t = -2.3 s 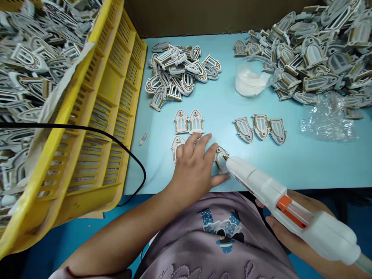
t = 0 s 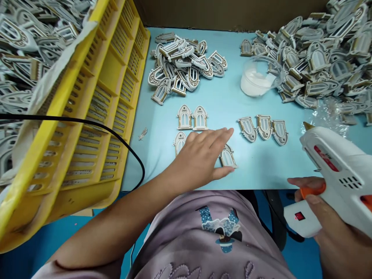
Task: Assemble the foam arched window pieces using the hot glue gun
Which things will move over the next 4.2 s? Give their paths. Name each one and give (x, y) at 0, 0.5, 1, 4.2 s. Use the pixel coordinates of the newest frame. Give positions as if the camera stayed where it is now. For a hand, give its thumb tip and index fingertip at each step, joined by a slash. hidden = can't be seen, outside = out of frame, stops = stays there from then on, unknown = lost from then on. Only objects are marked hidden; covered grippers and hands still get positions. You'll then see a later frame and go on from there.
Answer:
white hot glue gun: hidden (311, 198) (299, 206) (283, 204)
foam arched window piece: (227, 157) (229, 156) (229, 160) (250, 123)
foam arched window piece: hidden (206, 149) hidden (225, 154)
left hand: (230, 165)/(231, 133) (237, 191)/(230, 138) (236, 184)/(232, 136) (227, 176)/(220, 139)

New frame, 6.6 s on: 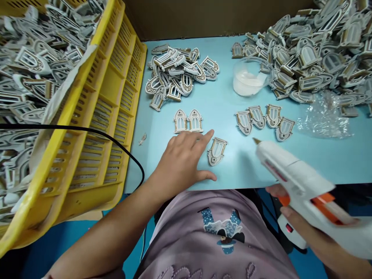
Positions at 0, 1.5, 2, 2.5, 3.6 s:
white hot glue gun: hidden hidden (250, 204) (344, 170) hidden
foam arched window piece: (217, 151) (217, 154) (217, 155) (223, 145) (231, 121)
foam arched window piece: hidden (179, 145) (179, 145) (179, 145) (209, 157)
left hand: (215, 179)/(214, 135) (221, 172)/(217, 142) (221, 170)/(217, 143) (227, 157)/(220, 133) (204, 175)/(209, 159)

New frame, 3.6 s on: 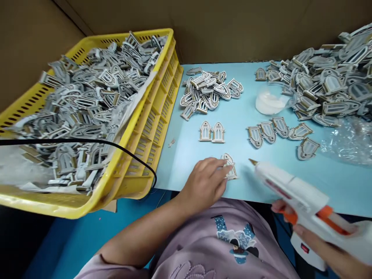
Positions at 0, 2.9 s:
left hand: (225, 182)/(231, 168) (228, 184)/(225, 152)

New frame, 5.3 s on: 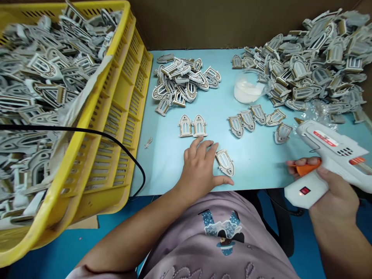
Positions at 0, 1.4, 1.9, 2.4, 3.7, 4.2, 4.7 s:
white hot glue gun: (331, 155) (316, 162) (278, 192) (263, 186) (271, 197) (266, 195) (261, 192)
foam arched window piece: (225, 163) (255, 143) stops
foam arched window piece: (199, 126) (201, 125) (215, 159) (214, 160) (215, 160) (214, 159) (212, 164)
left hand: (233, 180)/(219, 145) (214, 158)/(212, 141) (223, 179)/(211, 148) (218, 172)/(211, 147) (224, 180)/(209, 144) (215, 172)/(213, 143) (217, 184)/(210, 148)
right hand: (317, 165)/(313, 165) (301, 178)/(301, 168) (263, 206)/(258, 192) (254, 196)/(253, 193) (256, 199)/(256, 190) unknown

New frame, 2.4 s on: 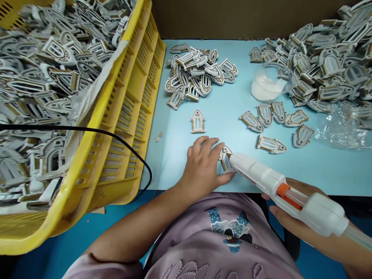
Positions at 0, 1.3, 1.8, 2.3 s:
white hot glue gun: (282, 191) (289, 205) (284, 202) (279, 199)
left hand: (229, 173)/(224, 145) (236, 181)/(223, 143) (227, 173)/(227, 141) (228, 184)/(223, 146)

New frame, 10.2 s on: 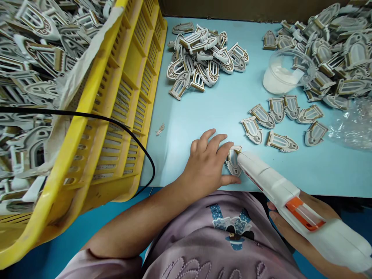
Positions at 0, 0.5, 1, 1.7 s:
white hot glue gun: (294, 205) (292, 217) outside outside
foam arched window piece: (234, 160) (234, 161) (231, 156) (257, 173)
left hand: (239, 183)/(232, 146) (239, 182)/(232, 146) (235, 171)/(229, 141) (269, 213)/(253, 145)
right hand: (270, 212)/(270, 212) (273, 222)/(270, 214) outside (367, 173)/outside

